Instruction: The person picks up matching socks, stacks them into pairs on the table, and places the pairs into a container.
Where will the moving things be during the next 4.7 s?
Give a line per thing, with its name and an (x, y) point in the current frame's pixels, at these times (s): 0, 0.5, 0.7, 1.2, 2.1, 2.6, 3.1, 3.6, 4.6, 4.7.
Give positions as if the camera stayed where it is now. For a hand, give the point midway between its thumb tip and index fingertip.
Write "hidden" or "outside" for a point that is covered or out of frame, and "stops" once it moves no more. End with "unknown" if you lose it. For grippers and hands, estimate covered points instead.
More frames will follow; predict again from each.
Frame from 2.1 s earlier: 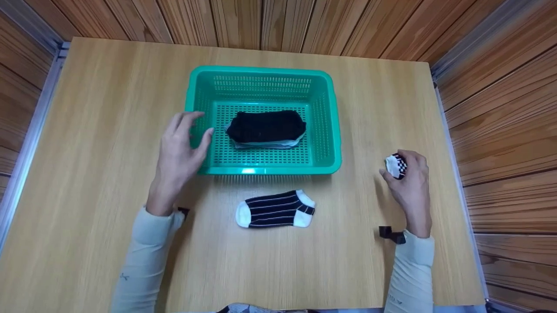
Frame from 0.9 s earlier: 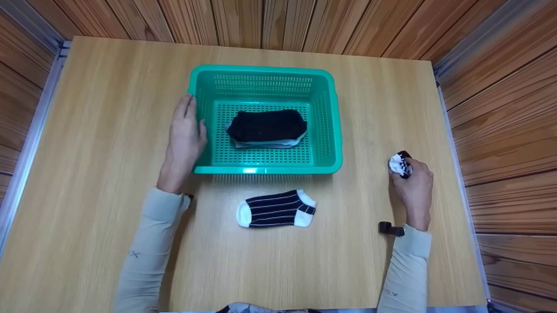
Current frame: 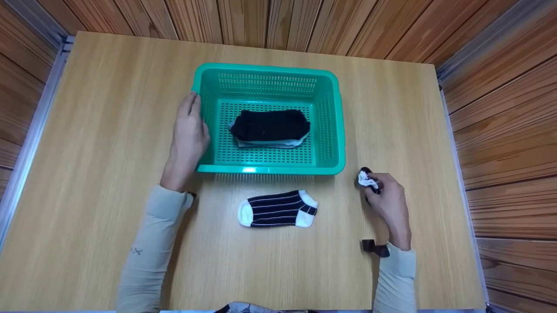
black and white checkered sock: (368, 180) (354, 191) (346, 195) (319, 205) (290, 210) (281, 212) (280, 212) (281, 212) (280, 200) (281, 200)
left hand: (205, 105) (208, 106) (212, 114) (285, 196) (281, 203) (255, 202) (254, 206) (264, 209) stops
right hand: (373, 182) (354, 187) (346, 190) (322, 203) (311, 201) (316, 208) (317, 209) (319, 203) (312, 204) (311, 202)

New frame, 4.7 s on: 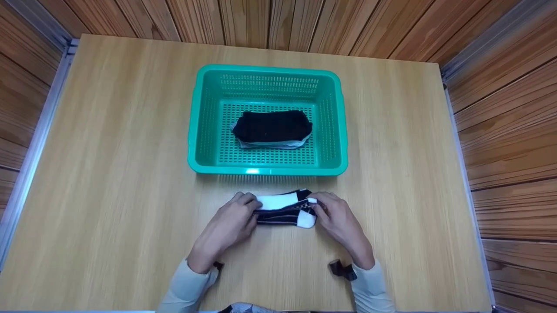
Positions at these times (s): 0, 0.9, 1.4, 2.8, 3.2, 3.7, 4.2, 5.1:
black and white checkered sock: (283, 201) (279, 211) (278, 211) (277, 212) (277, 209) (281, 201) (284, 178) (280, 134)
left hand: (264, 211) (255, 204) (252, 203) (254, 208) (253, 204) (254, 196) (254, 173) (255, 131)
right hand: (314, 203) (312, 199) (313, 196) (311, 202) (313, 201) (318, 193) (323, 169) (317, 121)

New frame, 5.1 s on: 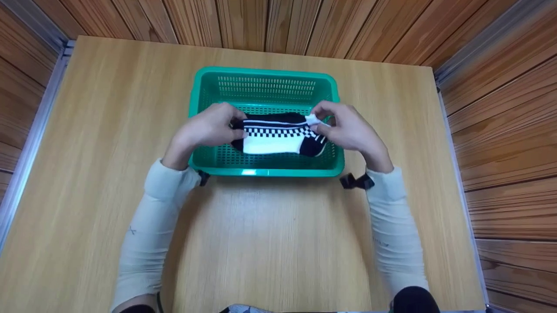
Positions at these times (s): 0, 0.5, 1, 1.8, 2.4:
black and white checkered sock: (278, 136) (267, 122) stops
left hand: (253, 133) (244, 117) (246, 125) (243, 125) (241, 112)
right hand: (314, 123) (301, 114) (303, 117) (302, 120) (304, 111)

